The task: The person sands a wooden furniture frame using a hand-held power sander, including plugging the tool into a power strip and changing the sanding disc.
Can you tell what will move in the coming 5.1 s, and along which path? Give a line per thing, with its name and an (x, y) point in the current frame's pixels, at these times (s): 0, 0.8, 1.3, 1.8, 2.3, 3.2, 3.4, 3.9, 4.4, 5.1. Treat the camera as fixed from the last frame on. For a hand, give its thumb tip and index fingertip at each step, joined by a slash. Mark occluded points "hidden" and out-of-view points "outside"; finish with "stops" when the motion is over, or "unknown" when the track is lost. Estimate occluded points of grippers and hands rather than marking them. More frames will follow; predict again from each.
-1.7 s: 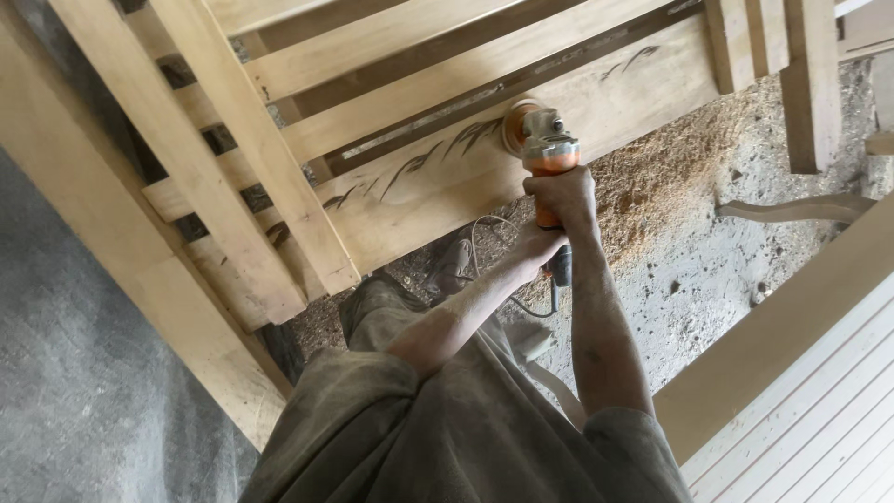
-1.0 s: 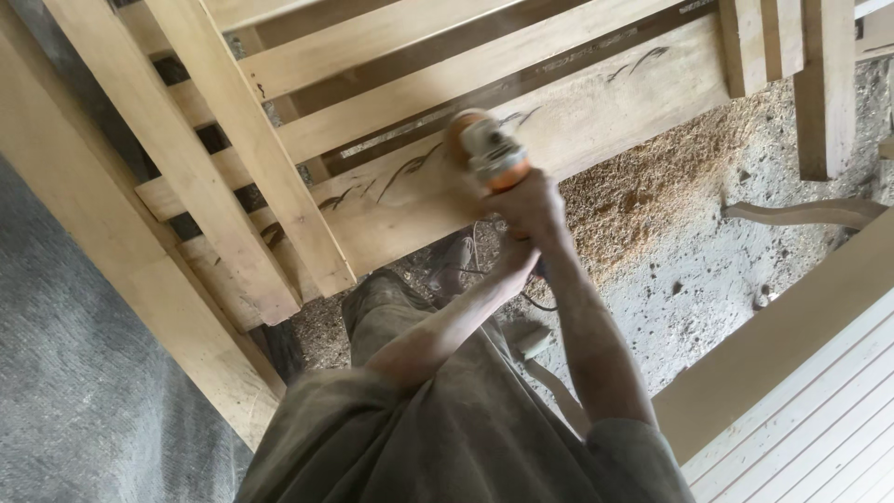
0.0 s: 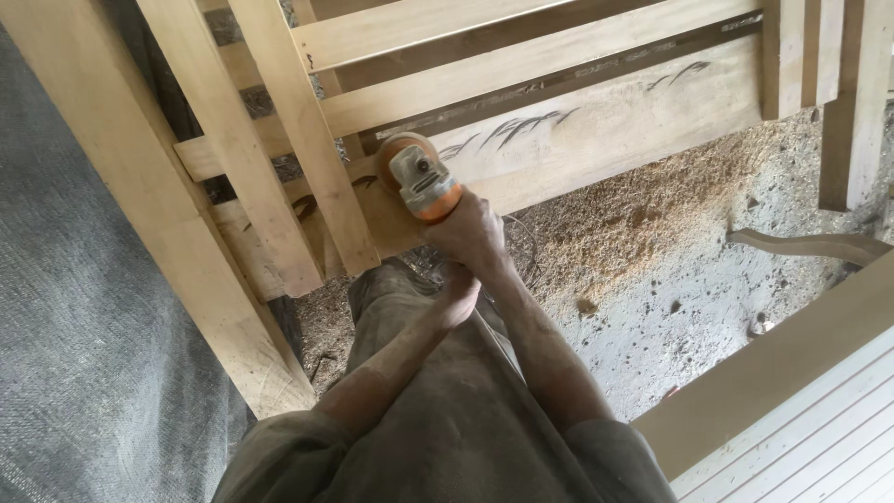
orange and silver power sander: (439, 204) (570, 171) (477, 183) (581, 153) (693, 100) (636, 130) (704, 107) (657, 127) (732, 106) (579, 138)
left hand: (496, 256)/(496, 252) (584, 245)/(579, 245) (519, 237)/(522, 230) (610, 209)/(609, 206) (719, 159)/(713, 156) (686, 173)/(675, 165) (738, 169)/(725, 169) (700, 175)/(689, 166) (750, 177)/(737, 177) (640, 175)/(622, 166)
right hand: (430, 227)/(445, 204) (545, 196)/(559, 190) (469, 208)/(483, 196) (568, 166)/(581, 164) (699, 121)/(703, 111) (636, 151)/(637, 136) (689, 131)/(697, 121) (657, 147)/(658, 135) (715, 126)/(728, 117) (580, 167)/(585, 149)

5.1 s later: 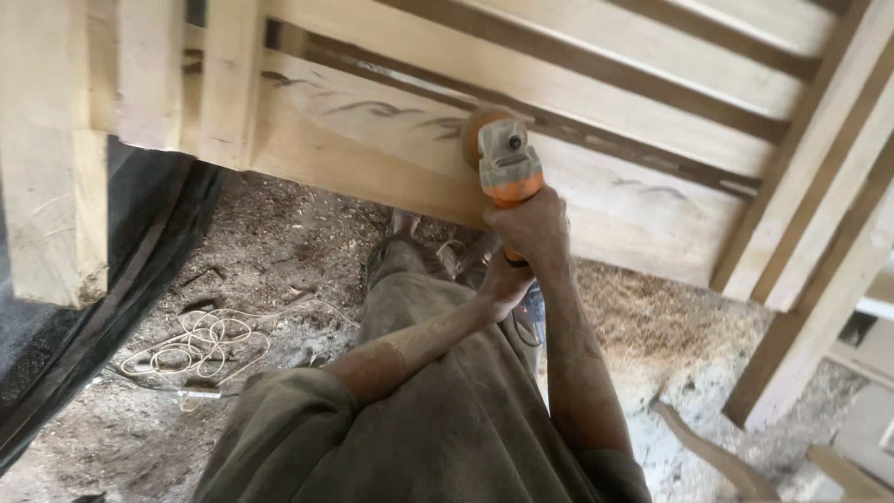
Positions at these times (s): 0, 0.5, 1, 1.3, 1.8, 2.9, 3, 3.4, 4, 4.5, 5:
orange and silver power sander: (515, 189) (607, 224) (553, 208) (445, 181) (430, 185) (434, 213) (473, 221) (636, 246) (465, 204) (642, 234) (583, 229)
left hand: (553, 262)/(546, 246) (623, 309)/(609, 290) (572, 287)/(557, 263) (471, 260)/(464, 245) (465, 262)/(460, 250) (468, 289)/(467, 277) (501, 296)/(497, 283) (621, 327)/(611, 309) (502, 283)/(501, 273) (618, 320)/(611, 304) (588, 309)/(584, 301)
right hand: (495, 212)/(513, 201) (576, 241)/(591, 237) (524, 222)/(537, 217) (407, 196)/(429, 189) (395, 193)/(417, 189) (403, 219)/(425, 218) (441, 227)/(463, 227) (599, 251)/(610, 249) (444, 219)/(462, 219) (603, 240)/(611, 236) (560, 233)/(571, 237)

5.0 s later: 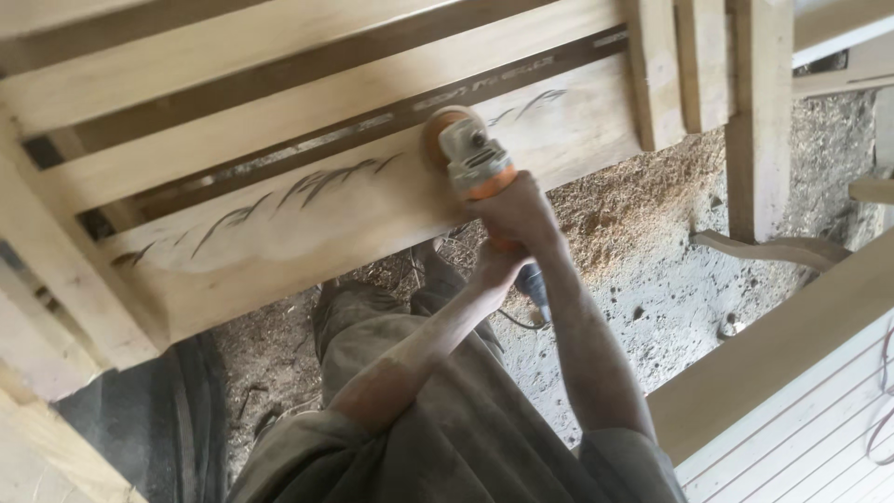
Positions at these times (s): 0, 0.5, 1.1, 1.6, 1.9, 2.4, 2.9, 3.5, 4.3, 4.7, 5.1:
orange and silver power sander: (489, 184) (602, 135) (555, 151) (612, 118) (625, 118) (641, 171) (629, 108) (640, 164) (578, 131) (616, 116) (467, 174)
left hand: (542, 250)/(536, 241) (622, 223)/(609, 215) (606, 216)/(599, 212) (657, 190)/(642, 187) (668, 192)/(654, 190) (677, 234)/(669, 229) (668, 190)/(658, 182) (678, 230)/(666, 226) (620, 197)/(614, 192) (646, 195)/(633, 192) (525, 234)/(518, 213)
right hand: (468, 207)/(483, 199) (572, 161)/(579, 150) (538, 174)/(548, 165) (594, 146)/(603, 137) (609, 144)/(619, 137) (619, 191)/(627, 184) (611, 140)/(618, 134) (620, 185)/(628, 177) (576, 156)/(585, 151) (597, 143)/(610, 137) (451, 190)/(471, 192)

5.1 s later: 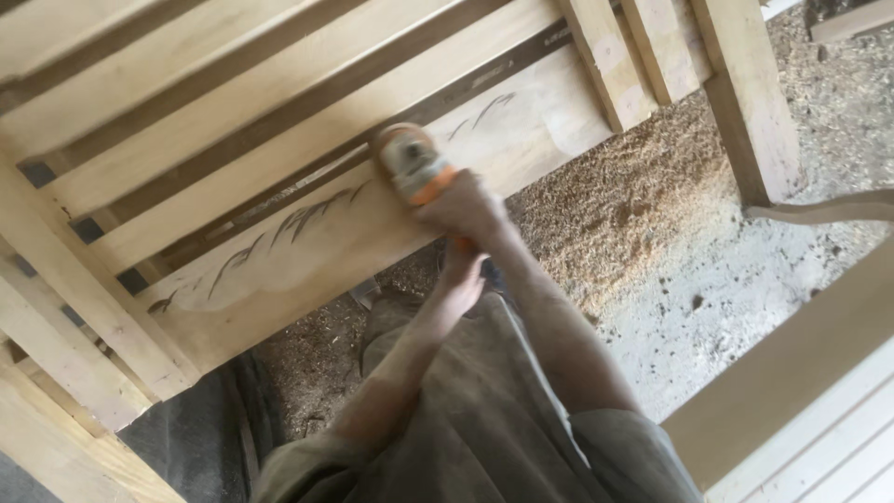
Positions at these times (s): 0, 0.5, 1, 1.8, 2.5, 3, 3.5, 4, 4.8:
orange and silver power sander: (433, 186) (426, 239) (577, 177) (325, 318) (534, 218) (337, 312) (432, 274) (582, 195) (410, 266)
left hand: (498, 234)/(493, 215) (493, 279)/(493, 261) (624, 250)/(617, 242) (397, 348)/(397, 334) (571, 296)/(567, 283) (408, 355)/(410, 343) (500, 311)/(499, 301) (634, 251)/(630, 249) (481, 302)/(479, 290)
right hand: (418, 203)/(441, 202) (420, 260)/(440, 255) (553, 206)/(567, 190) (309, 346)/(336, 330) (503, 247)/(514, 229) (318, 346)/(345, 332) (414, 305)/(433, 290) (564, 219)/(574, 205) (403, 291)/(421, 279)

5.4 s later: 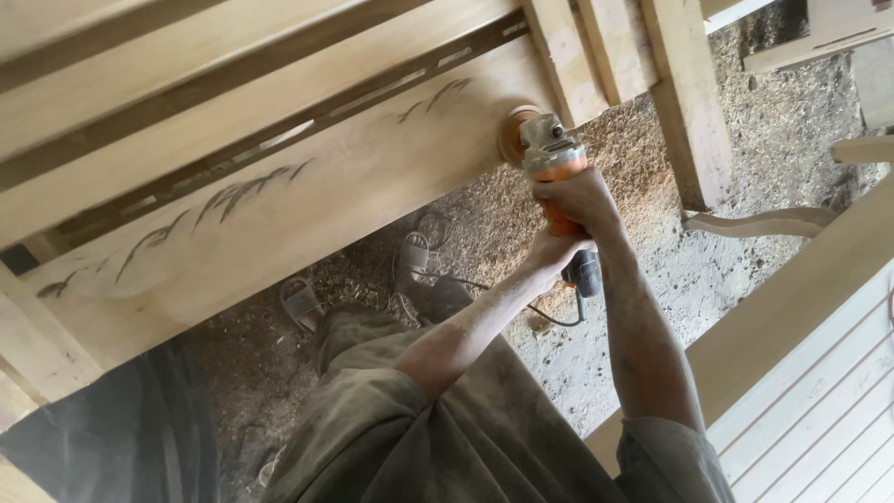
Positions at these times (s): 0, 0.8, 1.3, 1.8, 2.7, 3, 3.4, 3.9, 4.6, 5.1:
orange and silver power sander: (559, 170) (337, 241) (534, 147) (456, 178) (404, 188) (452, 152) (276, 222) (332, 219) (280, 244) (391, 186)
left hand: (594, 243)/(588, 236) (414, 284)/(415, 270) (576, 213)/(571, 211) (507, 249)/(503, 237) (470, 245)/(468, 235) (494, 236)/(493, 227) (351, 285)/(353, 272) (409, 270)/(409, 263) (358, 296)/(365, 288) (456, 255)/(456, 245)
right hand: (535, 196)/(548, 187) (334, 270)/(353, 262) (514, 173)/(529, 163) (432, 205)/(453, 195) (393, 219)/(411, 206) (429, 184)/(444, 169) (266, 254)/(285, 234) (322, 250)/(342, 232) (271, 268)/(284, 256) (375, 212)/(391, 202)

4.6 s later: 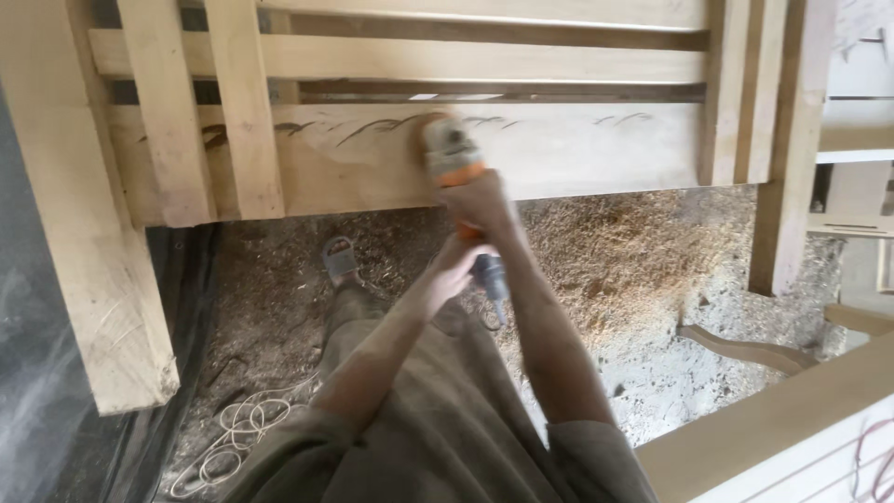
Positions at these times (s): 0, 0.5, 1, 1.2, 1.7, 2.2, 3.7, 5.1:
orange and silver power sander: (460, 175) (559, 168) (541, 154) (432, 154) (560, 147) (644, 154) (634, 148) (344, 141)
left hand: (508, 242)/(509, 239) (594, 243)/(591, 236) (576, 228)/(572, 219) (491, 216)/(491, 213) (607, 212)/(601, 203) (667, 226)/(658, 220) (650, 223)/(640, 218) (391, 220)/(391, 218)
right hand: (441, 191)/(450, 187) (535, 184)/(544, 182) (516, 172)/(519, 169) (420, 181)/(436, 174) (539, 172)/(552, 164) (617, 170)/(624, 164) (607, 164)/(611, 156) (326, 169)/(339, 163)

